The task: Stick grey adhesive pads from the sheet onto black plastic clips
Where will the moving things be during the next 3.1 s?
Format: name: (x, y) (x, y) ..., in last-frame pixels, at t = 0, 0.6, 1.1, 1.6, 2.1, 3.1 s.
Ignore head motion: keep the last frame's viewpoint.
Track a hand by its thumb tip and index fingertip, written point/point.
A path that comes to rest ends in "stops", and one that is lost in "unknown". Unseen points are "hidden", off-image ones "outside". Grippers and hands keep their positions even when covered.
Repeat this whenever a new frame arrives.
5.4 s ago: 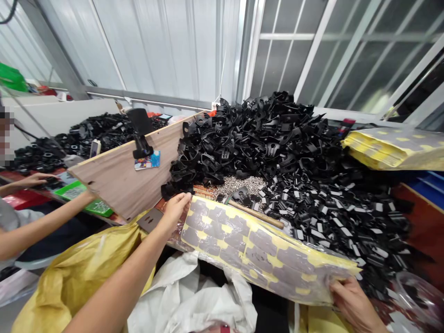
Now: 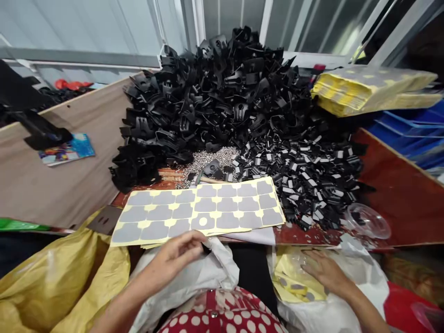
stack of yellow sheets with grey pads: (196, 213) (189, 216) (188, 217) (183, 215) stops
clear plastic wrapper: (297, 265) (311, 270) stops
black plastic clip: (213, 170) (213, 170) (213, 170) (220, 176) (215, 221) (200, 229)
left hand: (201, 245)/(205, 242) (127, 226)/(127, 219) (154, 215)/(155, 205) (198, 203)/(193, 185) (215, 198)/(216, 191) (205, 220)/(203, 219)
right hand: (306, 266)/(303, 256) (277, 216)/(272, 206) (274, 207)/(266, 203) (210, 184)/(206, 183) (238, 232)/(232, 233) (259, 266)/(255, 256)

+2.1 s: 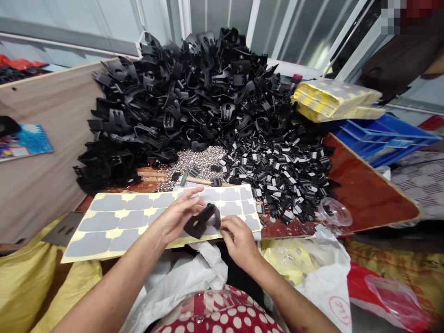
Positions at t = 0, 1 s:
black plastic clip: (203, 221) (187, 230)
left hand: (203, 197)/(204, 190) (193, 221)/(190, 220)
right hand: (227, 230)/(220, 231) (245, 262)/(241, 252)

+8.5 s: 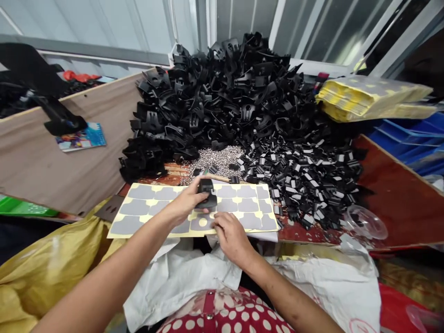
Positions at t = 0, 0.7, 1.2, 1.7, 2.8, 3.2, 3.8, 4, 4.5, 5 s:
single yellow sheet with grey pads: hidden hidden hidden hidden hidden hidden (225, 208) (225, 208) (223, 209) (216, 203)
black plastic clip: (206, 194) (212, 215) (211, 218) (211, 215) hidden hidden hidden hidden hidden hidden
black plastic clip: hidden hidden hidden hidden (268, 126) (252, 135) (182, 211) (181, 211) (173, 203) (197, 191)
left hand: (211, 194)/(209, 181) (202, 199)/(211, 198) (202, 202)/(213, 200) (216, 216)/(212, 202) unknown
right hand: (220, 227)/(211, 229) (229, 216)/(229, 210) (226, 218)/(225, 212) (224, 220)/(221, 214) (271, 136)/(264, 131) (249, 139)/(247, 144) (221, 206)/(212, 204) (217, 210)/(208, 210) (224, 212)/(224, 207) (206, 250)/(198, 246)

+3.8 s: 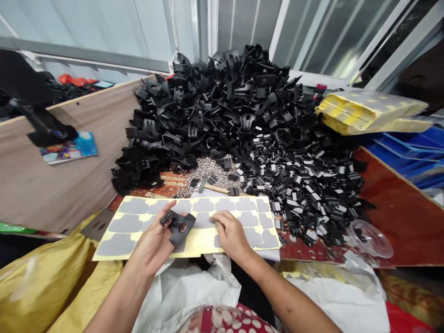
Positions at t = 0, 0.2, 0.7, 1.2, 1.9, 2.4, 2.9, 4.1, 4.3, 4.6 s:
single yellow sheet with grey pads: (225, 225) (225, 225) (223, 229) (216, 225) (216, 225) (216, 225) (216, 225) (216, 225) (219, 231) (219, 231)
black plastic clip: (178, 228) (177, 228) (168, 220) (195, 205) (203, 230) (204, 231) (207, 231) hidden hidden hidden
left hand: (176, 215)/(174, 202) (178, 219)/(176, 206) (172, 215)/(164, 203) (201, 204)/(195, 193) (193, 212)/(206, 208) (194, 214)/(207, 209) (208, 235)/(204, 214) (206, 252)/(209, 236) (199, 252)/(208, 231) (204, 251)/(217, 232)
right hand: (221, 222)/(211, 220) (216, 226)/(206, 226) (224, 232)/(224, 225) (204, 278)/(195, 274) (220, 228)/(221, 224) (220, 229)/(221, 227) (218, 236)/(215, 232) (208, 245)/(190, 233) (220, 217)/(208, 216) (209, 220)/(201, 219)

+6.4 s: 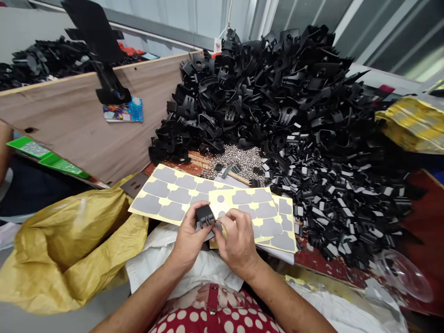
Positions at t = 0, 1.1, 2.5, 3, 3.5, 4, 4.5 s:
black plastic clip: hidden (284, 164) (234, 214) (231, 214) (227, 216) (208, 252) hidden
left hand: (212, 221)/(206, 206) (241, 221)/(240, 221) (230, 195)/(234, 192) (228, 201)/(233, 196) (232, 220)/(227, 203) (192, 254)/(214, 238) (202, 247)/(212, 235)
right hand: (221, 226)/(222, 215) (289, 163)/(289, 156) (250, 217)/(252, 214) (246, 216)/(247, 216) (239, 225)/(242, 216) (228, 167)/(226, 166) (242, 148)/(242, 141)

